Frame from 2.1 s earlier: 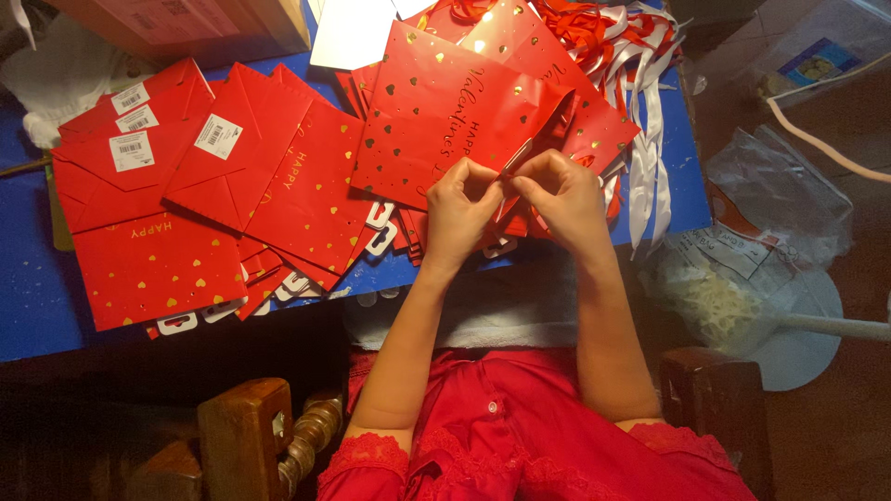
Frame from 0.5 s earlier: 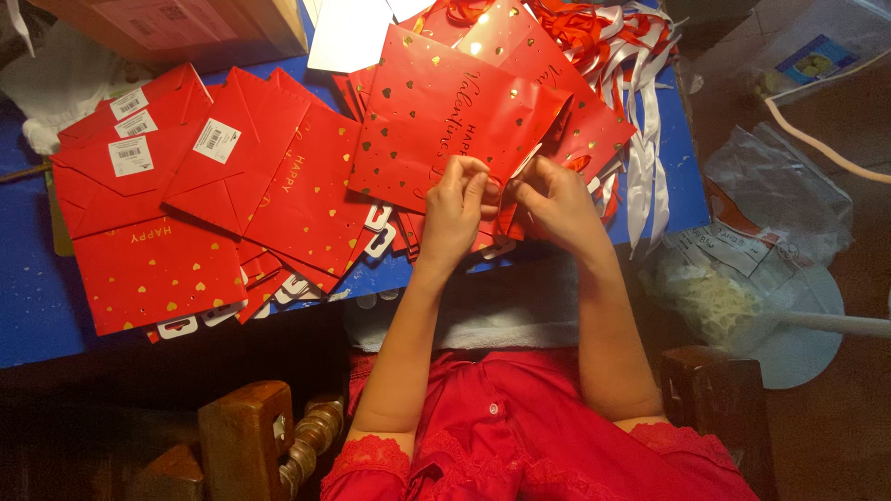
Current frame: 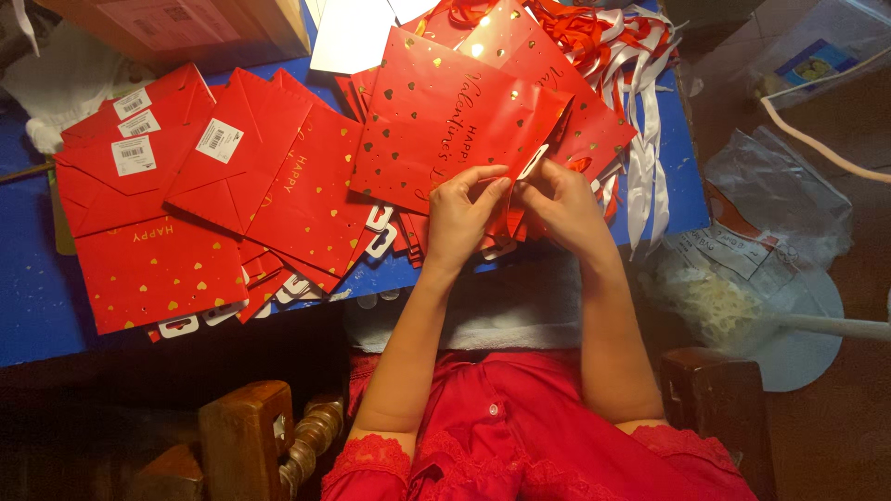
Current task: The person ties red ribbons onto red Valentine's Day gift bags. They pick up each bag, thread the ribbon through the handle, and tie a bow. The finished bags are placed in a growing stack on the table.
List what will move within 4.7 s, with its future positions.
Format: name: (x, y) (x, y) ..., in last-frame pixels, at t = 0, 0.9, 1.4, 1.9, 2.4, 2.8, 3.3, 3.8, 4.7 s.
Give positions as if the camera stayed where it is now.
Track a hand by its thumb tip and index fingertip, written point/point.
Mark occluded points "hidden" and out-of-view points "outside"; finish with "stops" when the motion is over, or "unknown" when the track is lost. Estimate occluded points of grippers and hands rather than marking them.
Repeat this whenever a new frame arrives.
red satin ribbon: (508, 212) (510, 207) (495, 181) (469, 175) (463, 169) (447, 178) (448, 147) (434, 155) (448, 156)
left hand: (505, 180)/(504, 169) (469, 158)/(466, 145) (506, 185)/(508, 170) (470, 166)/(462, 137) (509, 190)/(512, 175) (479, 167)/(481, 165) (505, 188)/(510, 177) (490, 177)/(496, 167) (405, 138)/(411, 129)
right hand: (519, 186)/(513, 174) (524, 187)/(523, 169) (523, 189)/(525, 174) (522, 190)/(524, 177) (523, 188)/(523, 174) (523, 187)/(522, 177) (526, 189)/(525, 179) (524, 187)/(523, 176) (535, 185)/(533, 184)

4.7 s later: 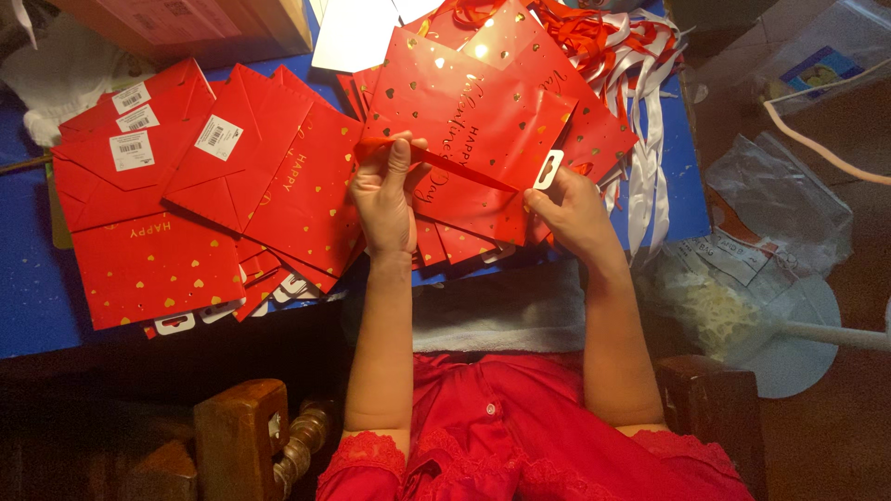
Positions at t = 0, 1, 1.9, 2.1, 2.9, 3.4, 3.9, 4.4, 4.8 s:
red satin ribbon: (443, 163) (424, 192) (478, 209) (529, 220) (480, 244) (476, 241) stops
left hand: (399, 144)/(405, 135) (285, 145)/(308, 131) (377, 126)/(387, 172) (459, 218)/(468, 261) (528, 128)/(515, 154) (525, 124)/(503, 147) (521, 126)/(503, 152) (529, 123)/(507, 153) (531, 114)/(515, 147)
right hand: (530, 192)/(528, 191) (531, 193)/(529, 186) (528, 179)/(536, 156) (528, 177)/(542, 161) (565, 145)/(546, 121) (544, 143)/(530, 131) (538, 146)/(527, 136) stops

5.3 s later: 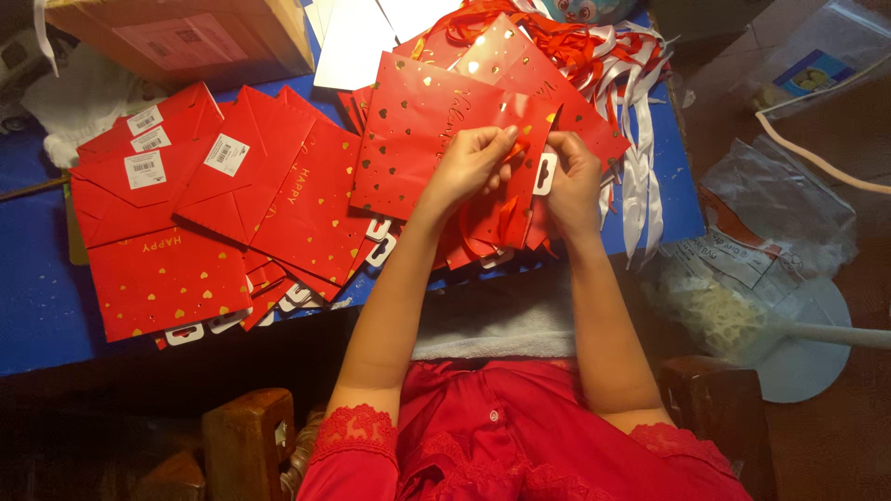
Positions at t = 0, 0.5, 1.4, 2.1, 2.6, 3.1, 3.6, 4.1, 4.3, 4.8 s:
red satin ribbon: (484, 223) (486, 214) (490, 199) (489, 176) (494, 186) (495, 191) (496, 185) (551, 145) (558, 152) (585, 141)
left hand: (516, 125)/(518, 158) (506, 139)/(510, 161) (502, 142)/(505, 161) (489, 128)/(505, 159) (489, 136)/(499, 173) (506, 154)/(498, 174) (505, 151)/(497, 165) (510, 165)/(505, 144) (510, 163)/(505, 147) (537, 189)/(510, 142)
right hand: (539, 147)/(534, 145) (534, 154)/(530, 141) (528, 152)/(530, 135) (527, 153)/(536, 125) (542, 151)/(541, 143) (529, 152)/(543, 127) (544, 141)/(545, 142) (529, 154)/(539, 135) (531, 155)/(533, 148) (561, 134)/(562, 130)

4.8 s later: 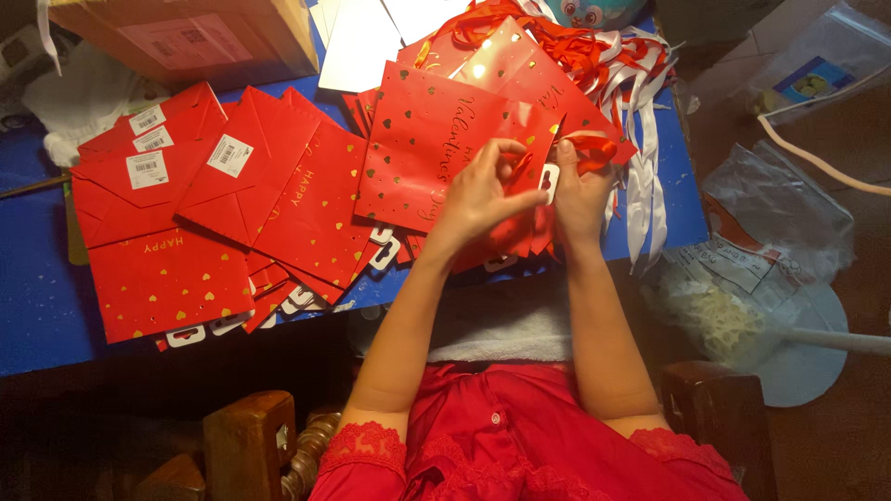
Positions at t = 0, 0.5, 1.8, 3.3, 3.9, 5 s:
red Valentine's gift bag with gold hearts: (455, 154) (452, 157) (469, 157) (529, 114) stops
red satin ribbon: (592, 149) (592, 151) (507, 164) (562, 176) (562, 176) hidden
red Valentine's gift bag with barcode sticker: (280, 188) (280, 188) (280, 188) (284, 178) (282, 181) (461, 148)
left hand: (542, 197)/(517, 148) (529, 205)/(512, 151) (488, 232)/(499, 188) (375, 231)/(335, 197) (352, 231)/(335, 205) (503, 191)/(503, 171)
right hand: (568, 142)/(568, 138) (590, 148)/(588, 130) (590, 235)/(610, 153) (408, 234)/(393, 201) (398, 241)/(385, 216) (544, 214)/(556, 177)

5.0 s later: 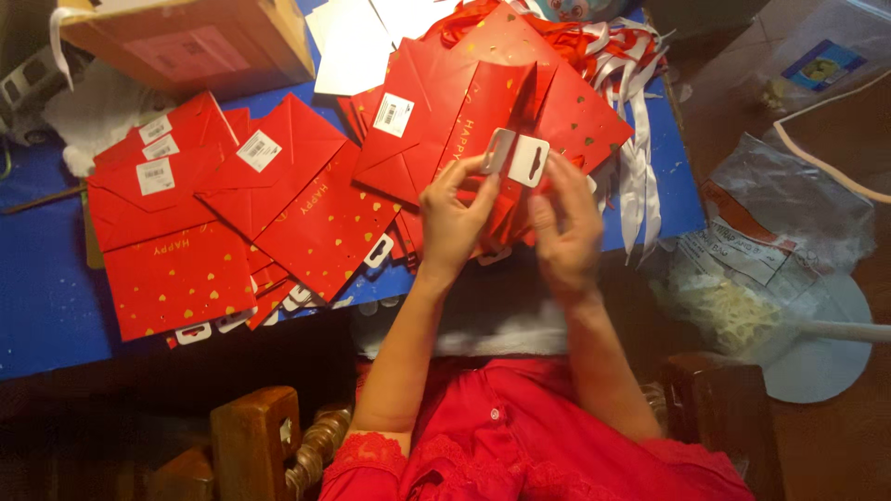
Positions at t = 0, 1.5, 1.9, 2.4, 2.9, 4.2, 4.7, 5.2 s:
red Valentine's gift bag with barcode sticker: (448, 132) (445, 126) (443, 124) (438, 122) (439, 113) (442, 111) stops
red satin ribbon: hidden (609, 179) (548, 186) (500, 208) stops
left hand: (495, 175)/(494, 155) (512, 185)/(507, 173) (509, 181)/(506, 172) (497, 182)/(498, 173) (498, 179)/(497, 173) stops
right hand: (535, 195)/(545, 158) (619, 187)/(628, 184) (551, 187)/(548, 164) (506, 182)/(497, 167) (508, 179)/(509, 176) (507, 185)/(512, 177) (512, 184)/(520, 181) (512, 184)/(516, 174)

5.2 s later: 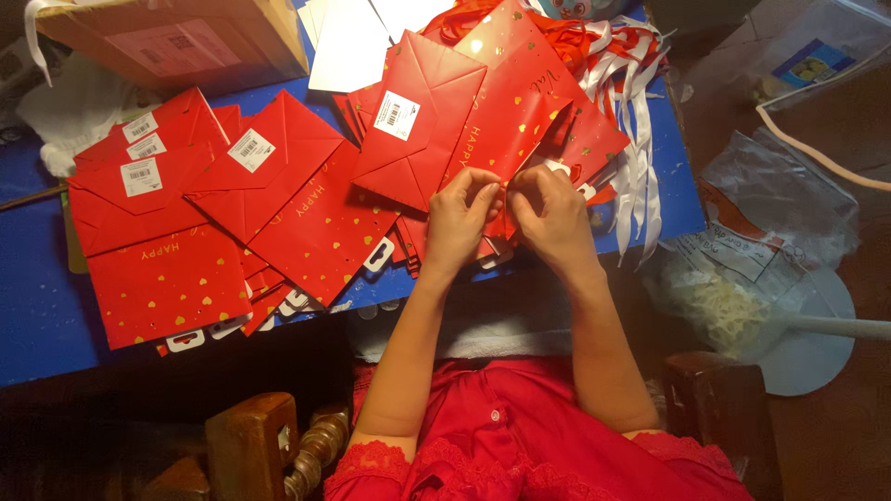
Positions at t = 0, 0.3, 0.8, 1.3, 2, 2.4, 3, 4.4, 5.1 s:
red satin ribbon: (505, 212) (506, 211) (508, 209) (506, 197) (493, 180) (498, 181) (461, 168) (446, 164) (443, 173)
left hand: (495, 182)/(500, 182) (490, 181)/(493, 181) (486, 177)/(489, 176) (487, 182)/(490, 178) (498, 188)/(493, 156) (514, 194)/(501, 195) (464, 170)/(466, 167) (495, 180)/(494, 172) (498, 184)/(497, 192)
right hand: (516, 194)/(520, 183) (514, 192)/(522, 185) (534, 192)/(537, 182) (526, 191)/(534, 178) (534, 186)/(531, 188) stops

